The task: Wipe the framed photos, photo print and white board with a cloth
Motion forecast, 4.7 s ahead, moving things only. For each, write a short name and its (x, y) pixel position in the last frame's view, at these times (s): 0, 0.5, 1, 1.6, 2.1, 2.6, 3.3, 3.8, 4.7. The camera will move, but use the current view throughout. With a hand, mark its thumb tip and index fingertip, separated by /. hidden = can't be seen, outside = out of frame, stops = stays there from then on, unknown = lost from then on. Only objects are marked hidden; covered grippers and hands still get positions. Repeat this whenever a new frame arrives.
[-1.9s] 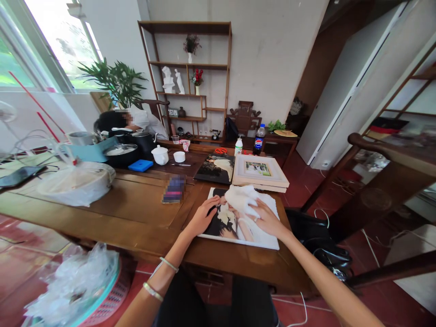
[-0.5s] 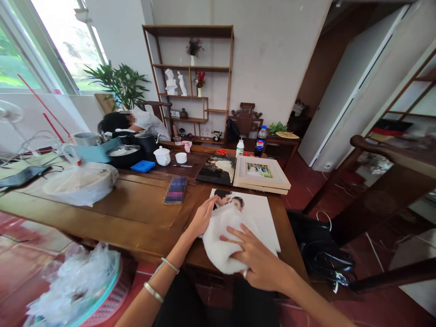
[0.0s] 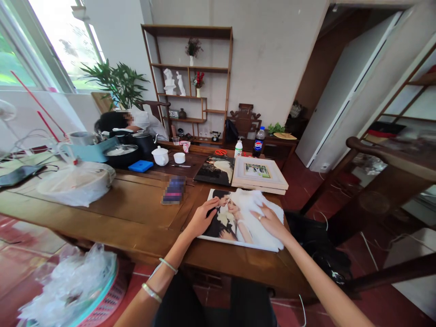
white cloth: (258, 213) (232, 195) (250, 225) (256, 202) (241, 228) (246, 212) (246, 202) (235, 244) (236, 233)
right hand: (251, 212)/(247, 207) (233, 204)/(228, 198) (260, 252)/(244, 241) (254, 211)/(249, 204) (253, 251)/(241, 243) (249, 228)/(237, 219) (247, 214)/(239, 208) (247, 276)/(232, 264) (247, 261)/(231, 250)

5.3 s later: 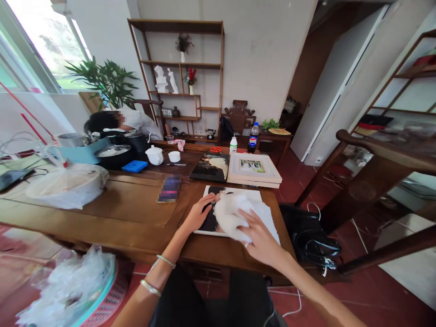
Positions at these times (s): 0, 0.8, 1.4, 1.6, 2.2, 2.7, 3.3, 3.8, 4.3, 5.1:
white cloth: (240, 216) (240, 210) (243, 197) (241, 210) (241, 198) (233, 231) (240, 202) (238, 212) (239, 215) (243, 204)
right hand: (249, 241)/(233, 231) (249, 234)/(233, 225) (245, 210)/(237, 204) (248, 231)/(234, 223) (244, 211)/(235, 204) (251, 259)/(232, 255) (245, 221)/(234, 213) (245, 232)/(235, 226) (248, 239)/(232, 231) (248, 223)/(236, 216)

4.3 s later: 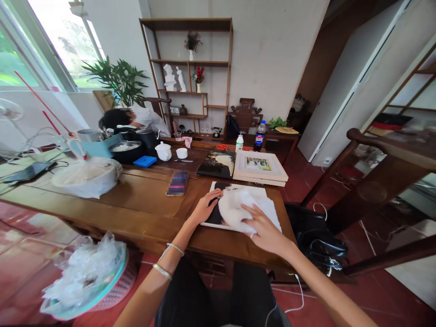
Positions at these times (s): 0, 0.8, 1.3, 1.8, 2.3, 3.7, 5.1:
white cloth: (245, 210) (248, 200) (242, 213) (246, 208) (247, 203) (241, 223) (249, 199)
right hand: (253, 233)/(237, 225) (253, 218)/(242, 211) (253, 231)/(242, 226) (254, 233)/(238, 227) (252, 220)/(243, 214) (254, 247)/(236, 241) (252, 214)/(244, 207)

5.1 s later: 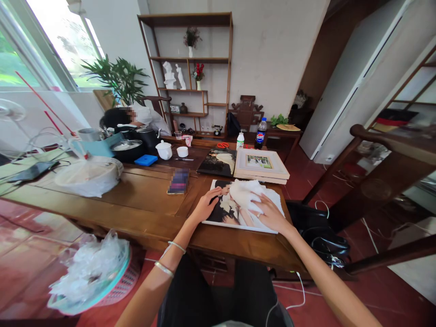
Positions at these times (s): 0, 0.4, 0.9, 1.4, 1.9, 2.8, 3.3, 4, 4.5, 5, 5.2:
white cloth: (251, 197) (242, 221) (254, 193) (245, 201) (222, 182) (238, 214) (245, 199) (245, 197) (251, 198) (243, 217) (248, 205)
right hand: (253, 212)/(246, 206) (255, 243)/(240, 237) (254, 205)/(248, 198) (253, 218)/(244, 212) (220, 185)/(218, 180) (249, 236)/(234, 228) (249, 216)/(239, 210) (248, 211)/(239, 204) (256, 211)/(252, 204) (255, 239)/(246, 239) (255, 223)/(250, 218)

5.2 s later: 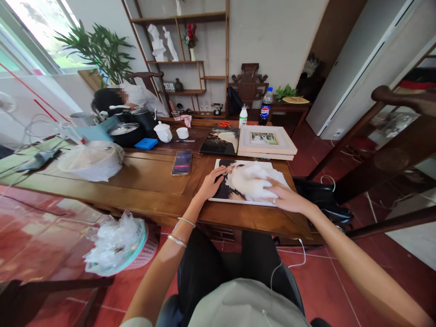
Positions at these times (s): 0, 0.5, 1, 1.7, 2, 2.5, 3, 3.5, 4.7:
white cloth: (254, 182) (248, 191) (260, 169) (259, 169) (250, 199) (257, 171) (258, 176) (247, 201) (263, 172)
right hand: (262, 198)/(257, 193) (256, 211)/(246, 209) (258, 184)/(253, 179) (257, 186)/(250, 179) (267, 219)/(253, 220) (255, 188)/(246, 182) (260, 188)/(255, 182) (263, 221)/(247, 220) (260, 181)/(256, 175)

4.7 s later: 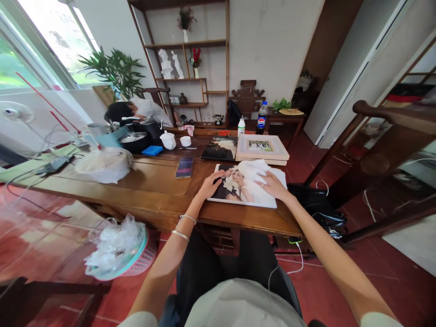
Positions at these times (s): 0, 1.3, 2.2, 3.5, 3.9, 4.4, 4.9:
white cloth: (258, 175) (250, 182) (257, 175) (255, 175) (242, 188) (242, 191) (248, 170)
right hand: (255, 183)/(252, 178) (255, 195)/(248, 188) (253, 187)/(249, 181) (252, 183)/(248, 177) (253, 199)/(244, 194) (252, 210)/(236, 205) (248, 181)/(243, 175)

